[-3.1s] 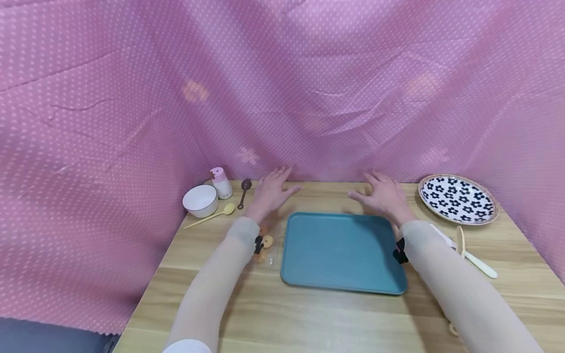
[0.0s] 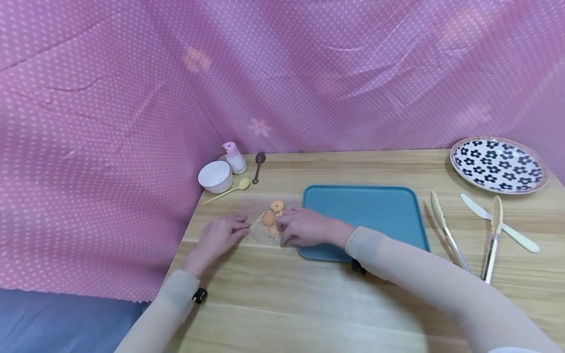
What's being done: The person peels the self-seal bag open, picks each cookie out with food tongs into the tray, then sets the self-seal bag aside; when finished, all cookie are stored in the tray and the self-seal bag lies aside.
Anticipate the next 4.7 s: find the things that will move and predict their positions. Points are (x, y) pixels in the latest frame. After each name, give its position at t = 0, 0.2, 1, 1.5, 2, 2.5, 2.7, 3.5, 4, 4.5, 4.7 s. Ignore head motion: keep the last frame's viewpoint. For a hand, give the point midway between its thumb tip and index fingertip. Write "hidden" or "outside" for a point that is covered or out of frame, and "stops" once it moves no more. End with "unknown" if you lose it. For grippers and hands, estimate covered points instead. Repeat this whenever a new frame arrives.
right hand: (279, 246) (280, 246) (286, 243) (288, 243) (284, 231) (283, 234) (281, 234) (288, 230) (291, 228) (285, 220) (284, 220)

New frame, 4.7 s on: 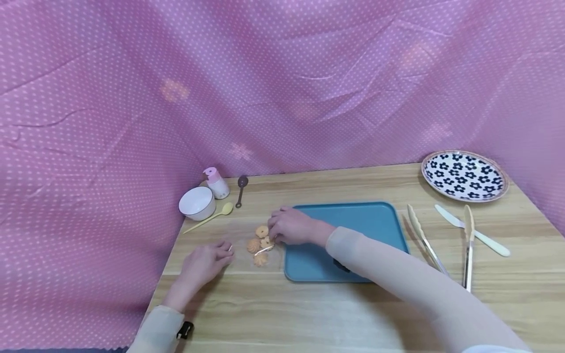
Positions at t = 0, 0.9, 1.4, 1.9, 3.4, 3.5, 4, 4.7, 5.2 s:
left hand: (231, 254) (231, 254) (230, 254) (230, 256) (225, 256) (225, 255) (238, 241) stops
right hand: (268, 241) (274, 236) (278, 231) (272, 225) (280, 223) (280, 223) (283, 225) (285, 221) (363, 199)

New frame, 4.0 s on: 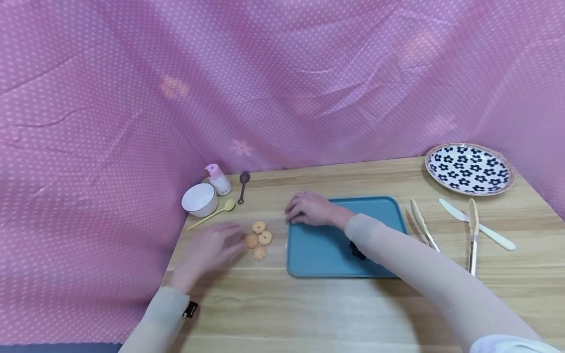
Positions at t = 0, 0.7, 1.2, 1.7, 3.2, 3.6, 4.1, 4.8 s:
metal tongs with cream tips: (451, 243) (451, 243) (451, 243) (451, 243) (406, 226) (346, 226) (305, 230) (296, 231)
right hand: (285, 221) (287, 217) (365, 195) (457, 245) (404, 225) (344, 224) (305, 229) (296, 229)

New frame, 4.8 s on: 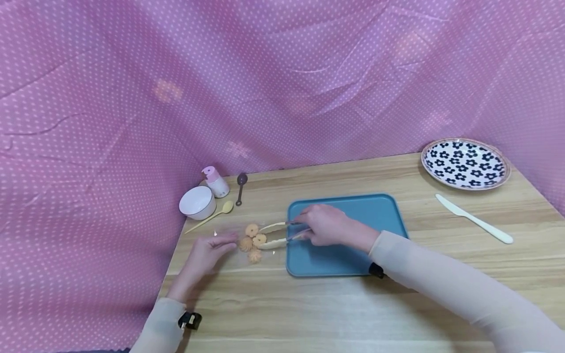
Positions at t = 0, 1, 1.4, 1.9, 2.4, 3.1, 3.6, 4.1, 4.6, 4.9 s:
round ring cookie: (260, 240) (314, 214) stops
metal tongs with cream tips: (294, 231) (350, 211) (346, 210) (308, 229) (294, 235) (290, 235) (293, 231) (291, 237) stops
right hand: (294, 230) (351, 210) (346, 210) (310, 227) (295, 231) (290, 230) (296, 227) (292, 232) stops

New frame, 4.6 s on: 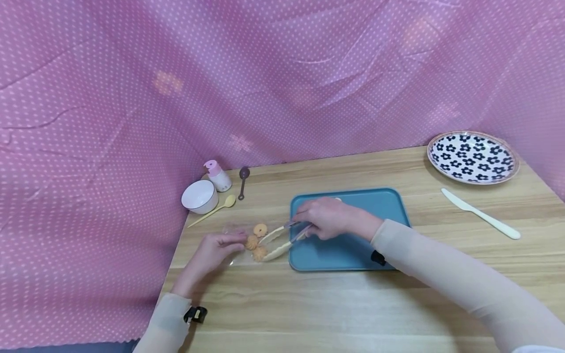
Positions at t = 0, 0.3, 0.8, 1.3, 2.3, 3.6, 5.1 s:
ridged flower cookie: (260, 253) (259, 253) (263, 252) (268, 247) (286, 239) (281, 239) (325, 243)
metal tongs with cream tips: (294, 232) (294, 233) (297, 232) (303, 228) (320, 223) (303, 225) (341, 219)
right hand: (294, 228) (295, 228) (299, 226) (306, 222) (325, 218) (303, 223) (343, 219)

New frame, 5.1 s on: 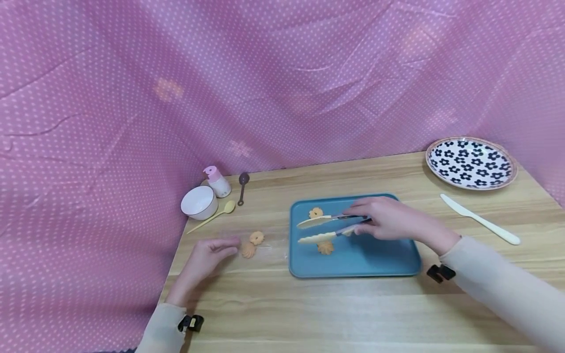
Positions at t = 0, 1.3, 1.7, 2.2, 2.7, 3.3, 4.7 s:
round ring cookie: (256, 237) (256, 237) (256, 237) (252, 239) (254, 239) (252, 238) (346, 227)
metal tongs with cream tips: (341, 225) (297, 235) (291, 237) (289, 236) (289, 237) (288, 233) (394, 225)
right hand: (343, 224) (297, 233) (291, 236) (290, 237) (288, 237) (289, 233) (395, 224)

